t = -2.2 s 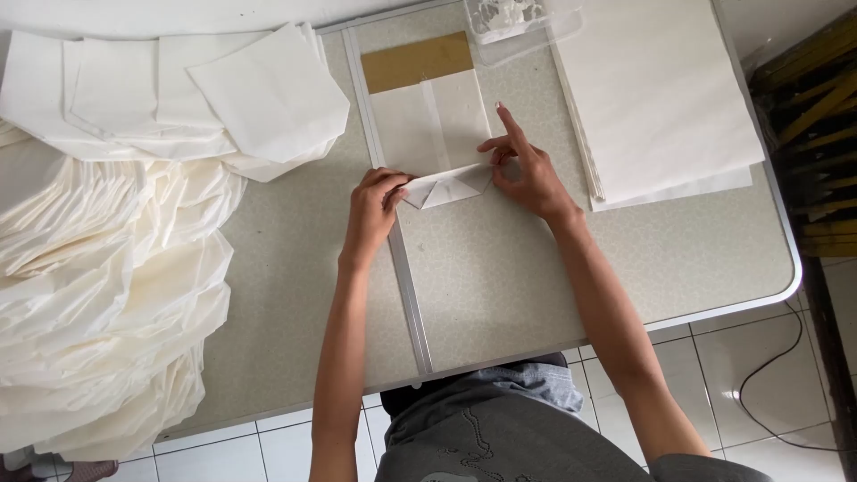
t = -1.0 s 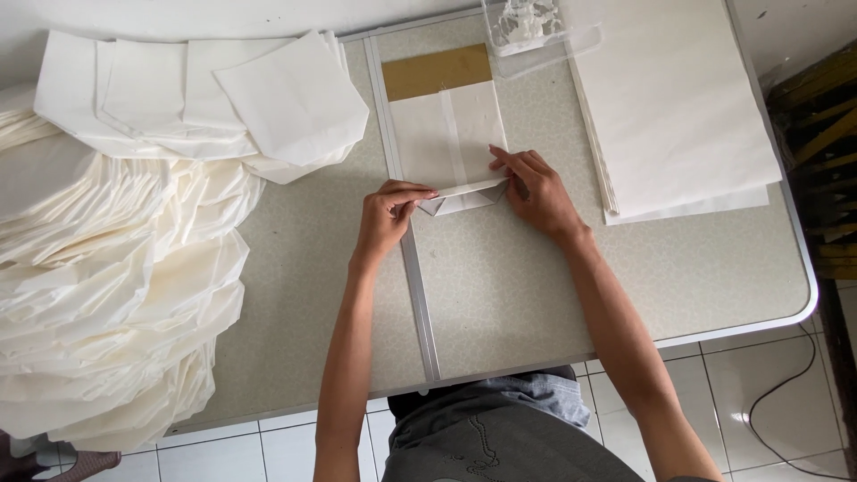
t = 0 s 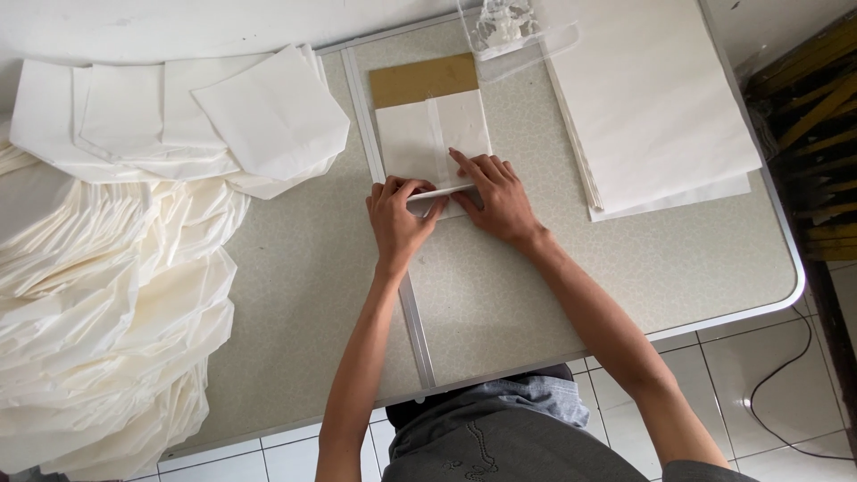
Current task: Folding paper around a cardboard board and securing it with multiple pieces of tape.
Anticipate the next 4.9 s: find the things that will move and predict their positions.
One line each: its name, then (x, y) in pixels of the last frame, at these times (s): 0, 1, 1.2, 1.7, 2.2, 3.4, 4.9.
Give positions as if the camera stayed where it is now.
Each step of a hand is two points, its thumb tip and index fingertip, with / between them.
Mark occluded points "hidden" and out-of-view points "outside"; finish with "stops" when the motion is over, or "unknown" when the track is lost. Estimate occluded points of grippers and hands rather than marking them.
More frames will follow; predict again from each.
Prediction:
left hand: (442, 202)/(432, 190) (441, 200)/(443, 198) (447, 199)/(446, 196) (444, 205)/(433, 179) (449, 216)/(427, 164) (424, 217)/(420, 165) (450, 199)/(432, 171)
right hand: (453, 194)/(452, 155) (458, 198)/(455, 157) (456, 198)/(451, 165) (464, 197)/(457, 155) (462, 200)/(458, 156) (470, 209)/(476, 130) (472, 213)/(456, 140)

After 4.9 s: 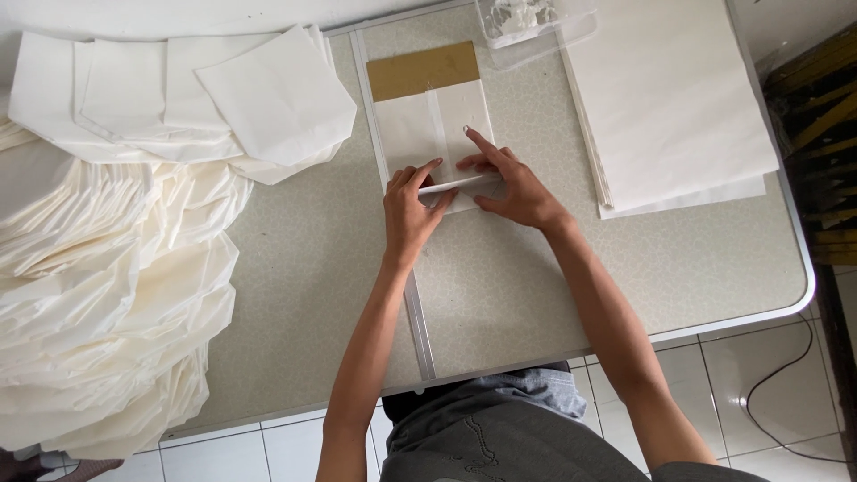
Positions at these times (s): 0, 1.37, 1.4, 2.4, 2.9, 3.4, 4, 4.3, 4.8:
left hand: (458, 191)/(440, 161) (426, 221)/(436, 171) (425, 221)/(436, 171) (436, 196)/(440, 159) (433, 193)/(440, 160) (433, 206)/(441, 177) (399, 194)/(390, 160) (400, 196)/(395, 180) (393, 194)/(378, 155)
right hand: (480, 206)/(467, 130) (483, 209)/(460, 146) (483, 209)/(460, 146) (482, 208)/(460, 151) (481, 207)/(460, 154) (478, 206)/(461, 160) (487, 194)/(471, 158) (502, 182)/(489, 151) (499, 181)/(490, 149)

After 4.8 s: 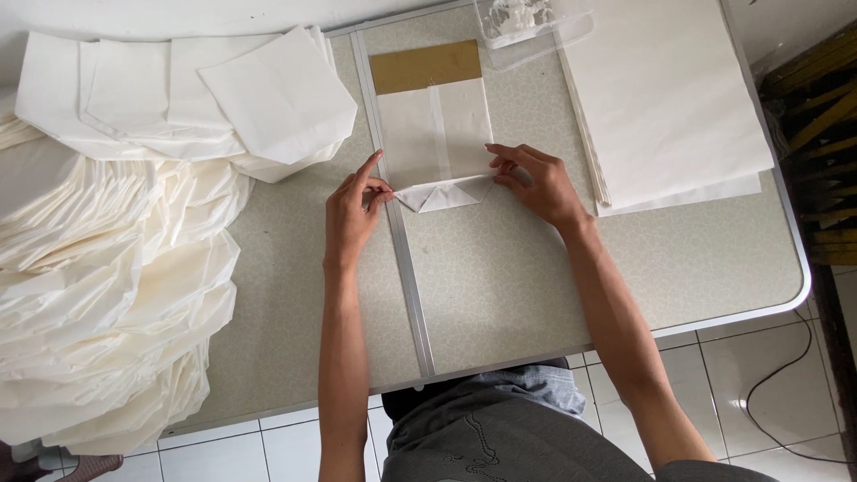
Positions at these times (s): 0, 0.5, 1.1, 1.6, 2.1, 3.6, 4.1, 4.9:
yellow-brown cardboard board: (426, 67) (422, 65) (423, 63) (427, 61) (416, 66) (418, 68) (404, 51) (431, 18)
left hand: (393, 192)/(379, 152) (387, 187)/(389, 154) (399, 190)/(392, 155) (390, 187)/(394, 155) (409, 195)/(407, 199) (411, 185)/(381, 164) (423, 180)/(368, 156) (377, 191)/(400, 206)
right hand: (497, 178)/(488, 147) (495, 176)/(489, 138) (496, 170)/(490, 137) (496, 170)/(489, 137) (494, 171)/(482, 137) (482, 173)/(501, 131) (489, 167)/(517, 124) (480, 180)/(553, 116)

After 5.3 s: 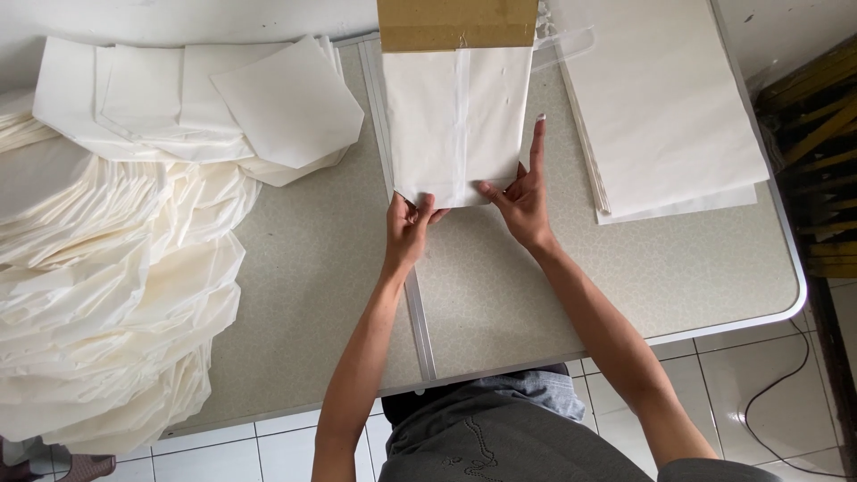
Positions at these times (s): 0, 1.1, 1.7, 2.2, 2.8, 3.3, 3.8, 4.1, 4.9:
white folded paper bag: (455, 127) (451, 133) (450, 126) (465, 174) (452, 172) (464, 176) (498, 164) (554, 152) (469, 147)
yellow-brown cardboard board: (457, 24) (438, 33) (435, 35) (377, 162) (373, 196) (385, 193) (403, 187) (433, 179) (500, 160)
left hand: (428, 199)/(417, 175) (418, 197)/(427, 202) (439, 202)/(443, 210) (312, 203)/(351, 171) (377, 174)/(366, 178) (391, 173)/(378, 178) (381, 174)/(369, 176) (387, 173)/(374, 175) (438, 204)/(423, 163)
right hand: (488, 187)/(557, 125) (514, 171)/(543, 131) (490, 185)/(519, 132) (554, 153)/(578, 124) (530, 157)/(543, 117) (532, 151)/(547, 105) (566, 140)/(589, 104) (620, 116)/(676, 81) (452, 205)/(461, 170)

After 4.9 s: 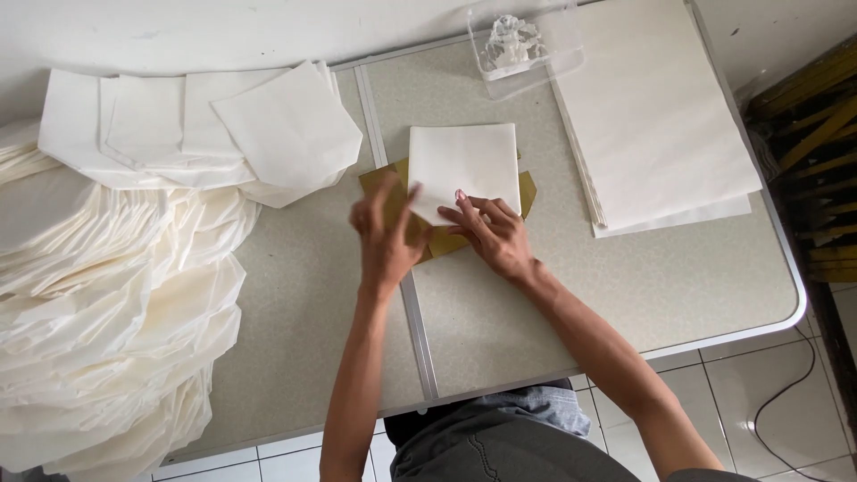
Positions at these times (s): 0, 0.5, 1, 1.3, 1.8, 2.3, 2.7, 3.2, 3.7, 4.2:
white folded paper bag: (463, 170) (434, 178) (429, 170) (431, 166) (433, 172) (431, 172) (431, 173) (433, 174) (433, 175) (447, 170)
left hand: (435, 224)/(418, 186) (389, 210)/(399, 205) (448, 231)/(445, 212) (443, 223)/(447, 217) (451, 228)/(451, 225) (452, 227)/(452, 227) (454, 230)/(453, 226) (452, 229)/(451, 223) (455, 231)/(455, 225) (449, 226)/(454, 220)
right hand: (448, 226)/(455, 193) (474, 210)/(500, 170) (468, 207)/(482, 179) (464, 219)/(471, 198) (463, 221)/(460, 201) (464, 220)/(470, 193) (464, 222)/(468, 197) (464, 220)/(464, 203) (464, 221)/(463, 207) (465, 223)/(461, 211)

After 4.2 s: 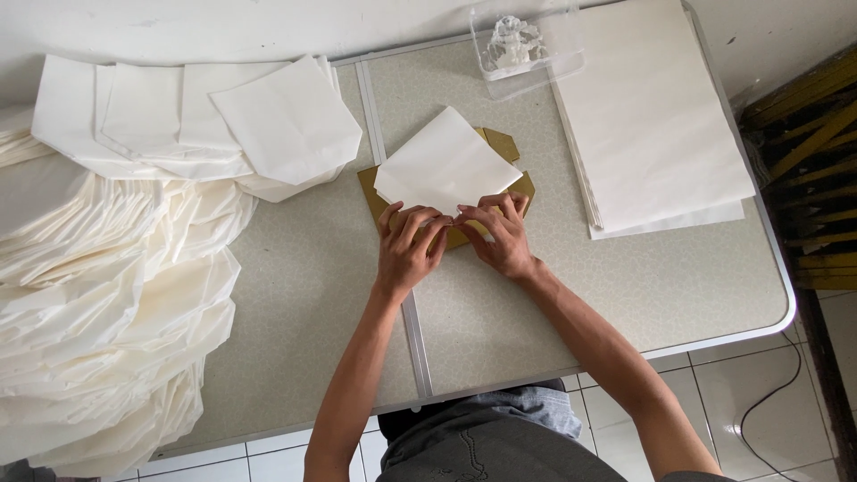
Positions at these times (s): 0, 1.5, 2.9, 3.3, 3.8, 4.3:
white folded paper bag: (446, 167) (422, 182) (431, 175) (437, 177) (429, 177) (420, 194)
left hand: (446, 224)/(452, 217) (434, 233)/(437, 229) (442, 227)/(442, 224) (455, 233)/(449, 222) (449, 230)/(448, 229) (427, 241)/(424, 236)
right hand: (462, 220)/(459, 208) (476, 200)/(469, 183) (459, 225)/(458, 218) (463, 223)/(461, 211) (463, 220)/(464, 199) (486, 191)/(493, 173)

